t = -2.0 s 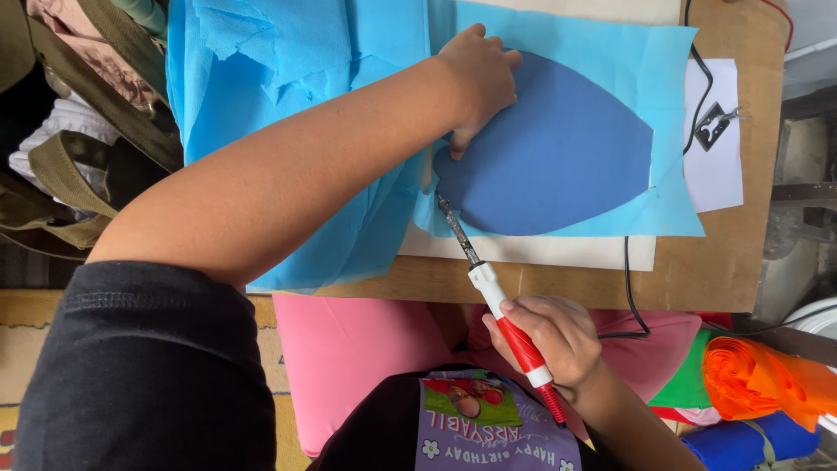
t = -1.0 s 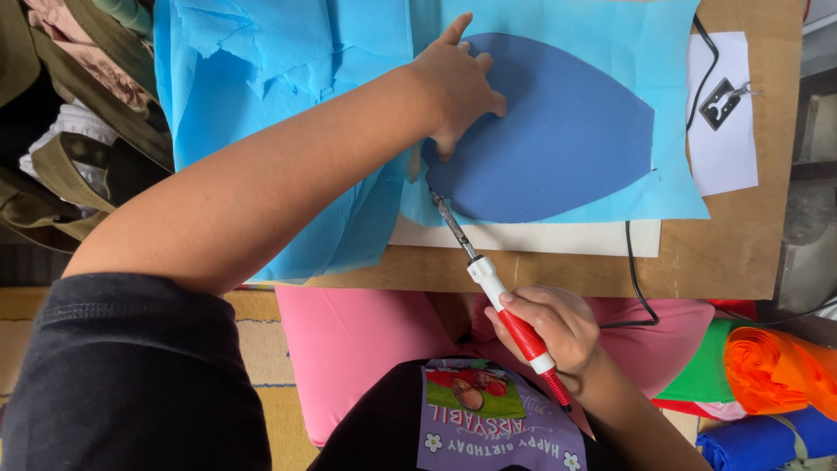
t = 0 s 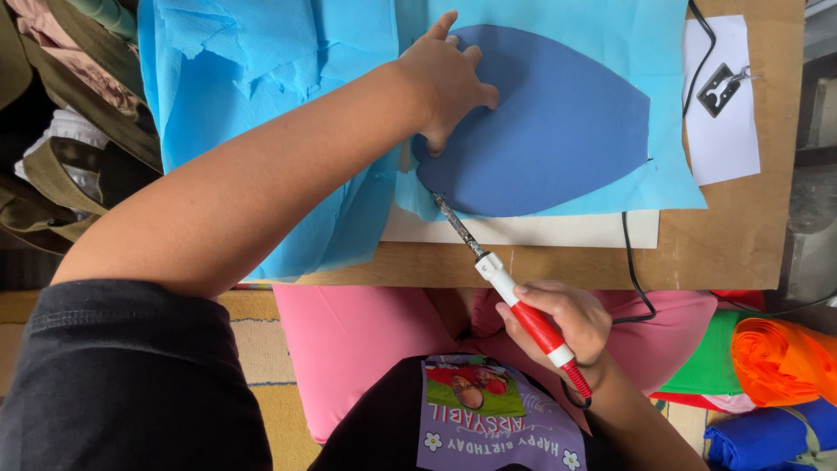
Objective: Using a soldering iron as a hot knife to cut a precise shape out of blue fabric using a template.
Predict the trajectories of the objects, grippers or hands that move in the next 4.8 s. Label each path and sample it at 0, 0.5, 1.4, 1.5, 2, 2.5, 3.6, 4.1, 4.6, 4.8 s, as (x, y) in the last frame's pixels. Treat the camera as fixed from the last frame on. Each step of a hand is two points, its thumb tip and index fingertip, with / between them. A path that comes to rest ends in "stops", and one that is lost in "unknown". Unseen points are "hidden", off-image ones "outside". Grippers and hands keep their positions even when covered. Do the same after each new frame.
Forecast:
red and white soldering iron: (507, 292) (511, 285) (563, 231) (560, 231) (528, 271) (487, 314) (494, 301) (486, 299) (463, 306) (439, 305)
left hand: (433, 156)/(499, 106) (431, 172)/(498, 105) (429, 181)/(495, 105) (428, 180)/(494, 105) (445, 180)/(496, 103) stops
right hand: (499, 307)/(521, 292) (500, 299)/(521, 286) (548, 245)/(557, 226) (546, 246)/(557, 226) (511, 284)/(525, 264) (478, 322)/(490, 312) (490, 304)/(490, 302) (486, 305)/(482, 300) (456, 313)/(457, 306) (440, 319)/(435, 308)

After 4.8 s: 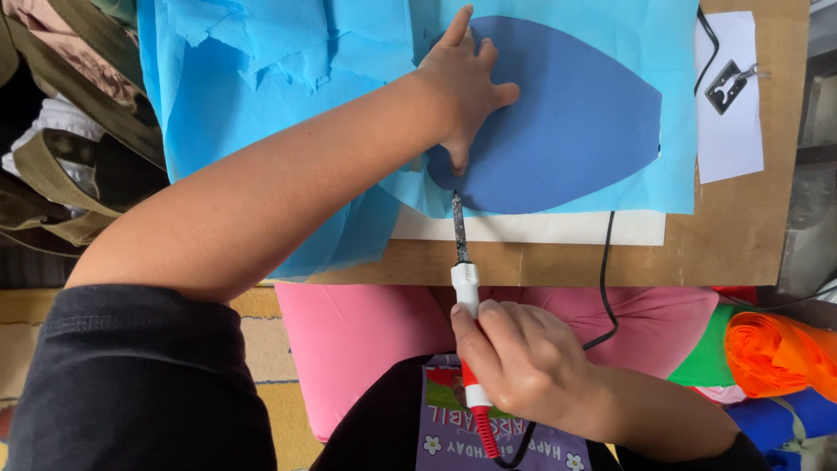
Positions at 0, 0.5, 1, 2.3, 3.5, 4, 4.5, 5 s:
red and white soldering iron: (467, 306) (469, 305) (472, 306) (524, 311) (560, 306) (565, 299) (596, 305) (591, 296)
right hand: (469, 321)/(462, 309) (474, 313)/(464, 307) (472, 316)/(467, 310) (515, 324)/(531, 312) (552, 318)/(571, 306) (558, 308)/(575, 298) (583, 313)/(601, 301) (580, 306)/(599, 294)

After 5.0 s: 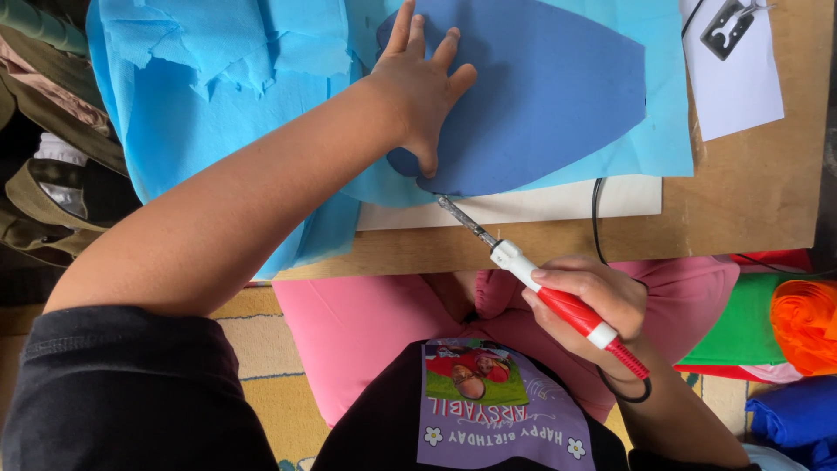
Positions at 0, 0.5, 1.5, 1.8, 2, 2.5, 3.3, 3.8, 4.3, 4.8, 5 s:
red and white soldering iron: (535, 280) (572, 268) (530, 272) (530, 272) (542, 271) (588, 274) (557, 270) (735, 241) outside outside outside
left hand: (427, 180)/(469, 77) (429, 183)/(470, 75) (430, 185)/(471, 75) (430, 183)/(471, 75) (430, 183)/(472, 74) (429, 183)/(471, 76) (431, 182)/(469, 77) (428, 163)/(452, 102) (486, 144)/(462, 109) (460, 156)/(457, 109) (456, 154)/(455, 108)
right hand: (527, 291)/(539, 277) (558, 281)/(574, 267) (520, 279)/(531, 268) (522, 280)/(535, 269) (531, 278)/(545, 268) (576, 280)/(590, 270) (544, 274)/(558, 263) (746, 241)/(764, 229) outside outside (406, 18)/outside

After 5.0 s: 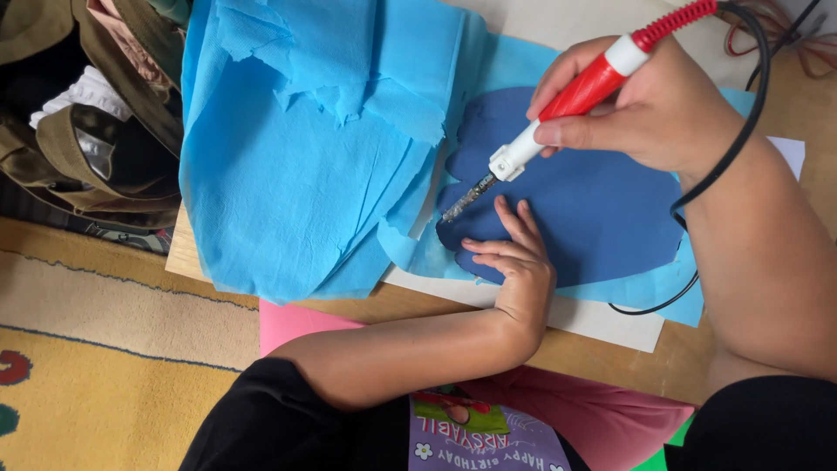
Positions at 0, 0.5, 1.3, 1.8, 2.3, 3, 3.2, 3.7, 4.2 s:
red and white soldering iron: (552, 120) (528, 118) (524, 128) (494, 196) (488, 182) (496, 155) (496, 145) (492, 115) (473, 105)
right hand: (535, 142)/(532, 114) (513, 134)/(513, 118) (509, 160)/(498, 130) (487, 232)/(456, 221) (475, 228)/(454, 198) (484, 197)/(471, 164) (484, 181)/(469, 152) (483, 141)/(469, 114) (462, 130)/(454, 107)

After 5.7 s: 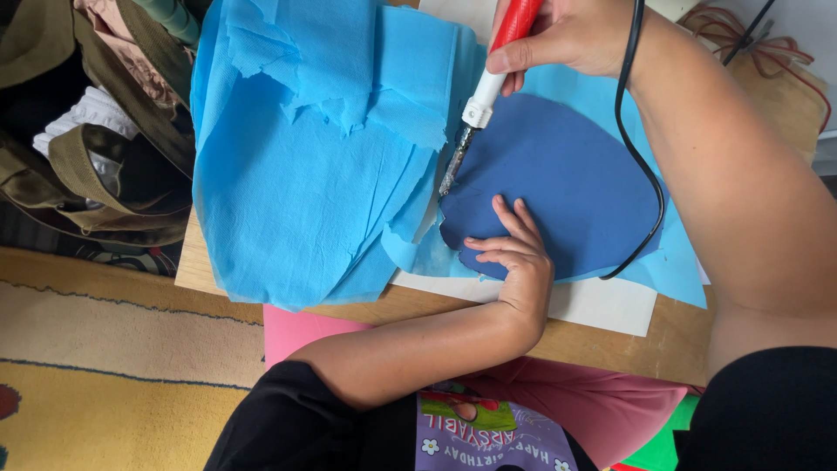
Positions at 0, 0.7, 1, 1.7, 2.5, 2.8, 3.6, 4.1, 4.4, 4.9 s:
red and white soldering iron: (497, 68) (496, 70) (494, 76) (488, 87) (504, 68) (526, 74) (590, 88) (585, 93) (584, 97) (607, 75)
left hand: (516, 237)/(516, 201) (510, 234)/(513, 200) (495, 236)/(513, 205) (497, 236)/(512, 204) (499, 234)/(512, 204) (500, 230)/(511, 203) (506, 229)/(513, 201) (505, 231)/(514, 200) (506, 231)/(514, 200) (514, 231)/(515, 199)
right hand: (487, 70)/(493, 68) (492, 75)/(490, 63) (493, 82)/(488, 64) (480, 94)/(478, 79) (502, 69)/(497, 64) (522, 80)/(526, 61) (584, 93)/(595, 71) (580, 99)/(593, 73) (579, 105)/(592, 77) (601, 82)/(610, 63)

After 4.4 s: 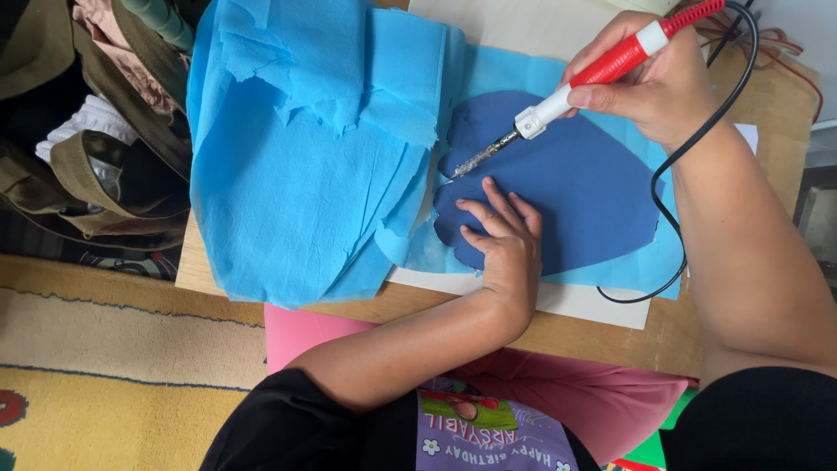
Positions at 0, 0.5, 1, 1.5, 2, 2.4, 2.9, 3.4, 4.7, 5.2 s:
red and white soldering iron: (573, 92) (594, 70) (744, 61) (762, 239) (729, 224) (702, 213) stops
left hand: (501, 227)/(509, 196) (510, 227)/(509, 195) (510, 231)/(510, 197) (513, 244)/(508, 193) (519, 243)/(514, 192) (521, 245)/(514, 195) (513, 238)/(507, 194) (404, 251)/(407, 259) (390, 315)/(393, 302) (424, 163)/(453, 165)
right hand: (567, 99)/(579, 72) (587, 76)/(595, 57) (759, 60)/(773, 56) (760, 245)/(768, 248) (732, 241)/(730, 234) (741, 248)/(735, 235) (544, 236)/(541, 209) (501, 228)/(512, 177) stops

